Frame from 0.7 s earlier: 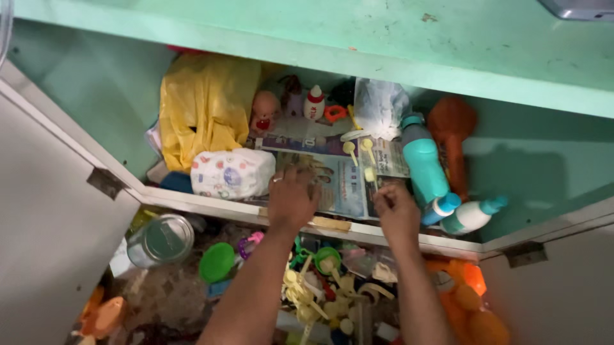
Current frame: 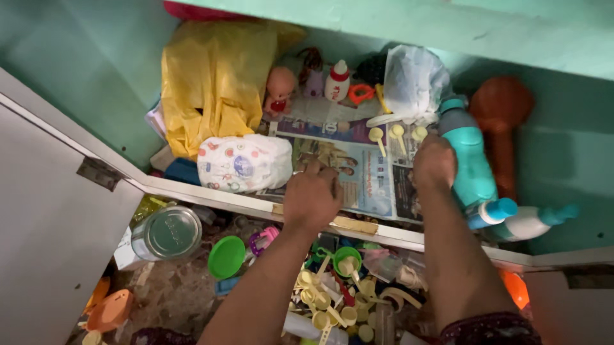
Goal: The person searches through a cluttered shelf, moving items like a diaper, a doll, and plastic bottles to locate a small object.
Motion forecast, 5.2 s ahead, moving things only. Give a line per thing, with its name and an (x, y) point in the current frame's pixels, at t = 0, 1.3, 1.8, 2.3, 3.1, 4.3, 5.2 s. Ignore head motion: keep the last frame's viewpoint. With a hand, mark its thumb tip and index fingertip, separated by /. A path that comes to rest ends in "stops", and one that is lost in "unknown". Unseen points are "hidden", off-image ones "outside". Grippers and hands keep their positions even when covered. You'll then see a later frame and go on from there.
left hand: (337, 184)/(333, 179) (336, 183)/(332, 182) (334, 184)/(330, 181) (336, 183)/(331, 180) (335, 184)/(329, 181) (335, 185)/(329, 182) (350, 203)/(358, 174)
right hand: (428, 142)/(428, 143) (397, 151)/(408, 150) (397, 149)/(407, 149) (379, 152)/(382, 150) (325, 274)/(322, 267) (337, 283)/(332, 277) (371, 204)/(372, 197)

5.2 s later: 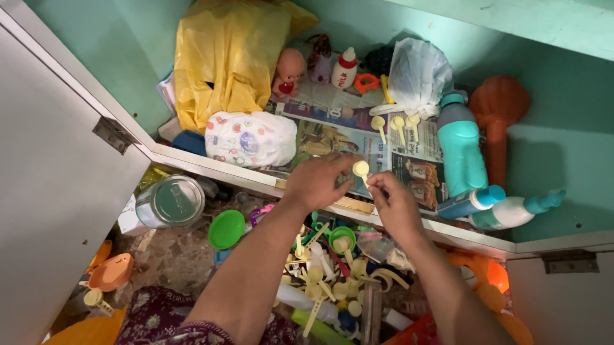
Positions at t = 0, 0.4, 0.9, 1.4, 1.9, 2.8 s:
small pale yellow plastic scoop: (363, 171) (356, 171) (354, 170) (357, 159) (362, 129) (360, 127)
left hand: (350, 184)/(360, 157) (349, 177)/(350, 161) (349, 177)/(348, 157) (352, 179)/(346, 154) (351, 175)/(346, 159) (347, 173)/(348, 153)
right hand: (369, 187)/(370, 181) (364, 190)/(368, 181) (365, 191)/(370, 185) (377, 170)/(380, 168) (373, 137)/(372, 133) (383, 151)/(386, 141)

